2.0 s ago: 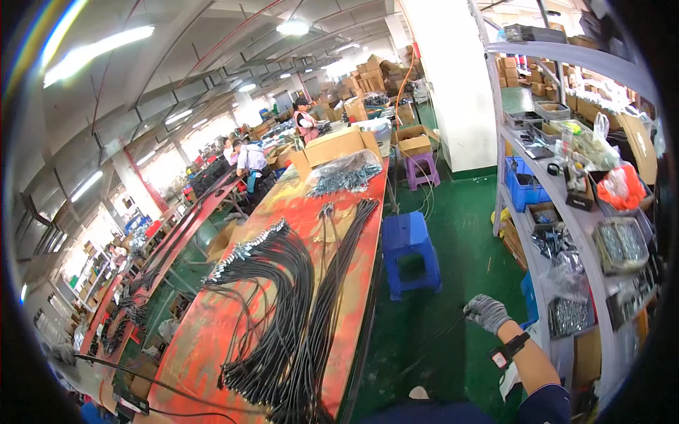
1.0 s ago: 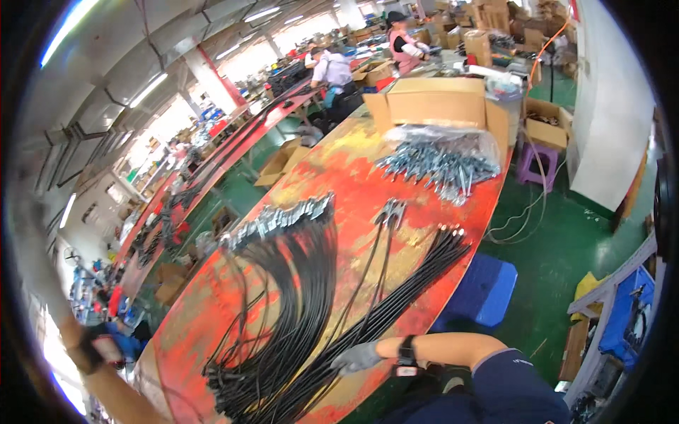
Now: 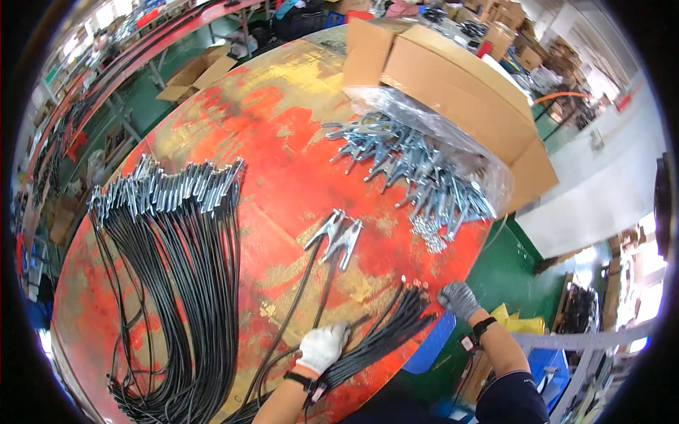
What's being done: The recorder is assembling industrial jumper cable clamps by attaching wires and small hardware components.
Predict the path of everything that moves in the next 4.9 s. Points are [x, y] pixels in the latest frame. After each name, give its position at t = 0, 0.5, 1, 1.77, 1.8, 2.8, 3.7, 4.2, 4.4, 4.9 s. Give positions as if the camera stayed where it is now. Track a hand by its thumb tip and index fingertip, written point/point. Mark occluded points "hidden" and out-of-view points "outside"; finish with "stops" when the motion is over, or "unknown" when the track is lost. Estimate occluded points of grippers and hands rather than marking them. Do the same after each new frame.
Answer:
black cable with copper ring terminal: [271, 366] [270, 361] [280, 390] outside outside outside [327, 413] [328, 411] [330, 406] [340, 396]
silver spring clamp: hidden hidden [464, 227] hidden hidden [449, 281] [443, 277] [410, 307] [412, 310] [413, 320]
left hand: [348, 332]/[342, 328] [349, 332]/[342, 330] [328, 333]/[323, 330] [340, 319]/[333, 313] [342, 318]/[335, 312] [387, 316]/[384, 309] [385, 319]/[381, 311] [387, 326]/[386, 316] [390, 328]/[387, 318] [401, 331]/[402, 317]
right hand: [442, 301]/[445, 299] [451, 304]/[449, 299] [460, 245]/[455, 237] [464, 213]/[467, 200] [469, 214]/[472, 202] [465, 275]/[459, 263] [458, 269]/[445, 252] [424, 295]/[411, 293] [422, 295]/[411, 294] [424, 308]/[410, 307]

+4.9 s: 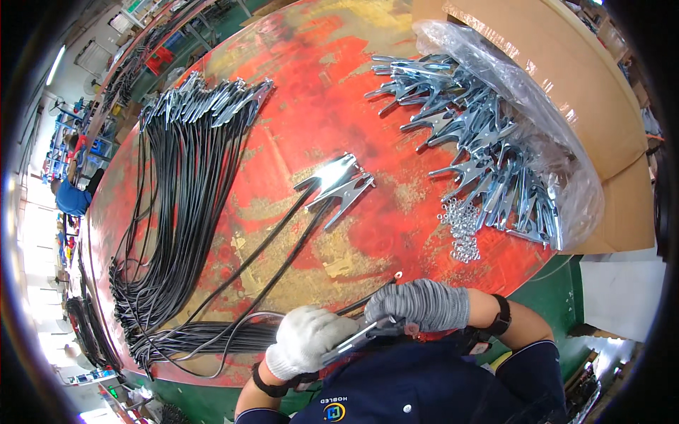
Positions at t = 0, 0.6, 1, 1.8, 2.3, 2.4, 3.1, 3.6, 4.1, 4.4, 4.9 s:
black cable with copper ring terminal: [224, 363] [230, 361] [229, 360] [230, 360] [231, 360] [230, 361] [227, 357] [232, 348] stops
silver spring clamp: [361, 338] [363, 311] [362, 312] [360, 314] [356, 306] [354, 295] [378, 266] [388, 261] stops
small steel nut: hidden hidden hidden hidden hidden hidden hidden hidden [455, 244] [452, 248] [440, 257]
left hand: [348, 341]/[359, 325] [338, 331]/[346, 312] [340, 330]/[348, 312] [341, 331]/[346, 313] [340, 322]/[346, 303] [343, 312]/[342, 293] [367, 279]/[380, 257] stops
right hand: [392, 330]/[371, 319] [397, 296]/[375, 285] [397, 278]/[376, 282] [396, 284]/[374, 286] [399, 275]/[375, 275] [399, 265]/[376, 267] [397, 249]/[387, 247] [450, 250]/[449, 235] [452, 263]/[457, 254] [452, 262]/[457, 253] [442, 260]/[447, 251]

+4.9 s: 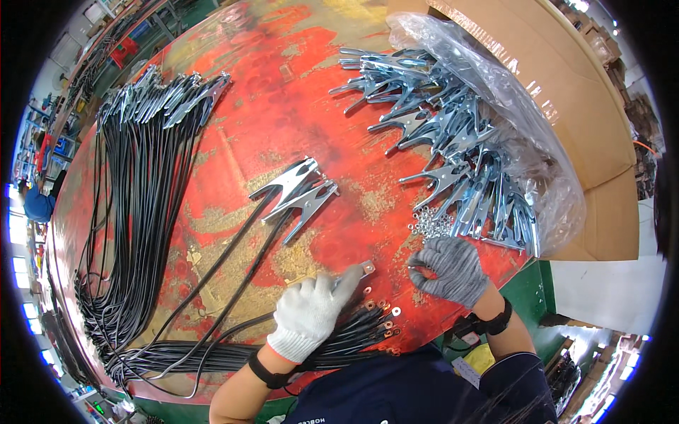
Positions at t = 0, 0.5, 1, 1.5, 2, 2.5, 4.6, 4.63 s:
black cable with copper ring terminal: [199, 373] [195, 377] [195, 394] [194, 383] [193, 381] [198, 376] [207, 368] [207, 368]
silver spring clamp: [356, 276] [363, 276] [372, 259] [353, 271] [353, 278] [354, 276] [345, 280] [345, 280]
small steel nut: [411, 268] hidden hidden hidden [365, 267] stops
left hand: [337, 293]/[350, 271] [350, 290]/[362, 259] [348, 274]/[362, 249] [339, 289]/[352, 261] [338, 293]/[355, 270] [338, 292]/[353, 270] [342, 293]/[347, 275] [342, 292]/[347, 275]
right hand: [413, 271]/[418, 262] [385, 264]/[388, 255] [382, 253]/[388, 242] [372, 265]/[369, 255] [372, 273]/[373, 259] [371, 283]/[370, 261] [366, 279]/[367, 265] [366, 279]/[367, 265]

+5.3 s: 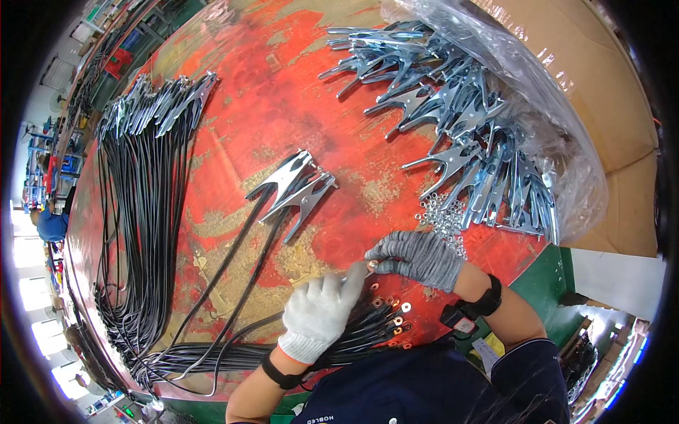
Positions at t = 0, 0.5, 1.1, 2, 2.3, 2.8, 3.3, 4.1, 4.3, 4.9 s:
black cable with copper ring terminal: [216, 371] [217, 372] [217, 373] [216, 372] [216, 373] [216, 374] [216, 383] hidden hidden [221, 393]
left hand: [350, 290]/[354, 270] [350, 291]/[361, 268] [351, 292]/[359, 270] [350, 290]/[359, 271] [351, 290]/[358, 270] [352, 292]/[352, 269] [349, 289]/[343, 266] [329, 277]/[329, 249] [334, 276]/[334, 252] [349, 276]/[349, 256]
right hand: [375, 272]/[370, 255] [378, 272]/[371, 254] [378, 275]/[380, 260] [376, 276]/[382, 262] [378, 275]/[385, 261] [376, 270]/[386, 260] [437, 278]/[444, 258] [581, 169]/[582, 165] [575, 162]/[577, 160] [587, 188]/[587, 185]

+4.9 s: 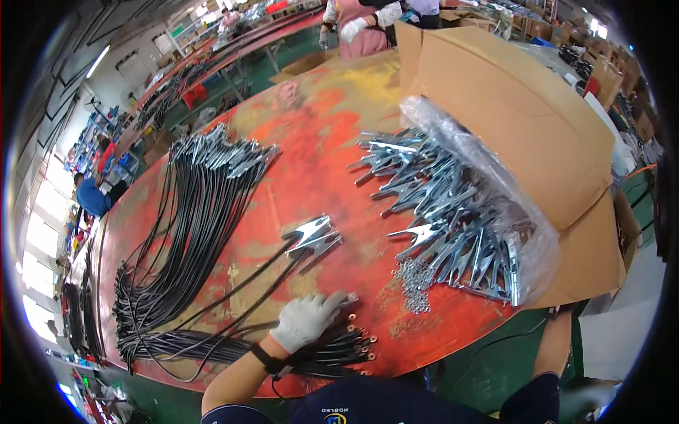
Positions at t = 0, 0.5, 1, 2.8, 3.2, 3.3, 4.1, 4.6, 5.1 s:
black cable with copper ring terminal: [207, 360] [203, 364] [203, 361] [197, 368] [200, 284] [209, 281] [275, 228] [259, 232] [251, 230]
silver spring clamp: [345, 302] [346, 305] [339, 305] [341, 310] [106, 82] [140, 26] [249, 75] [234, 83] [236, 75]
pneumatic screwdriver with air hose: hidden [589, 372] [432, 292] [531, 360] [542, 373] [544, 376] hidden hidden hidden
left hand: [337, 311]/[340, 295] [339, 316]/[345, 299] [344, 310]/[348, 296] [345, 316]/[350, 299] [208, 94]/[204, 79] [196, 57]/[192, 44] [256, 102]/[251, 96] [238, 113]/[236, 106] [236, 107]/[232, 97]
right hand: [582, 264]/[585, 262] [600, 371]/[612, 350] [390, 294]/[438, 256] [533, 361]/[572, 350] unknown

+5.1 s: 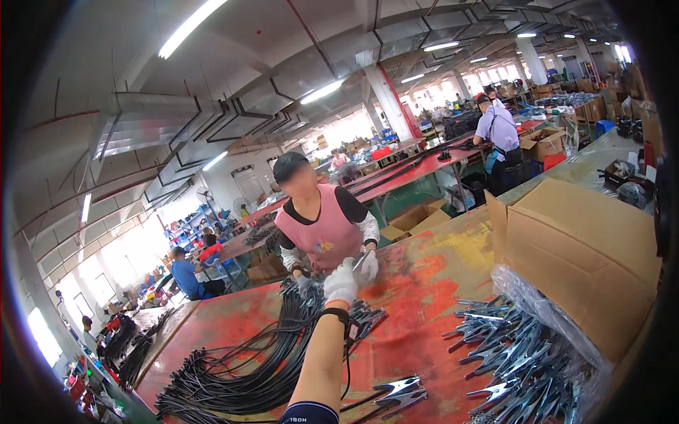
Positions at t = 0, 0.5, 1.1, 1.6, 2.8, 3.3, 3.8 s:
silver spring clamp: [360, 262] [354, 258] [325, 260] hidden hidden hidden hidden
silver spring clamp: hidden hidden hidden hidden [577, 352] outside outside
left hand: [352, 271]/[349, 261] [351, 268]/[345, 259] [361, 405]/[361, 389] outside/[343, 406] [404, 413]/[398, 397] outside outside
right hand: [331, 280]/[339, 274] [319, 277]/[333, 268] [379, 402]/[373, 380] unknown

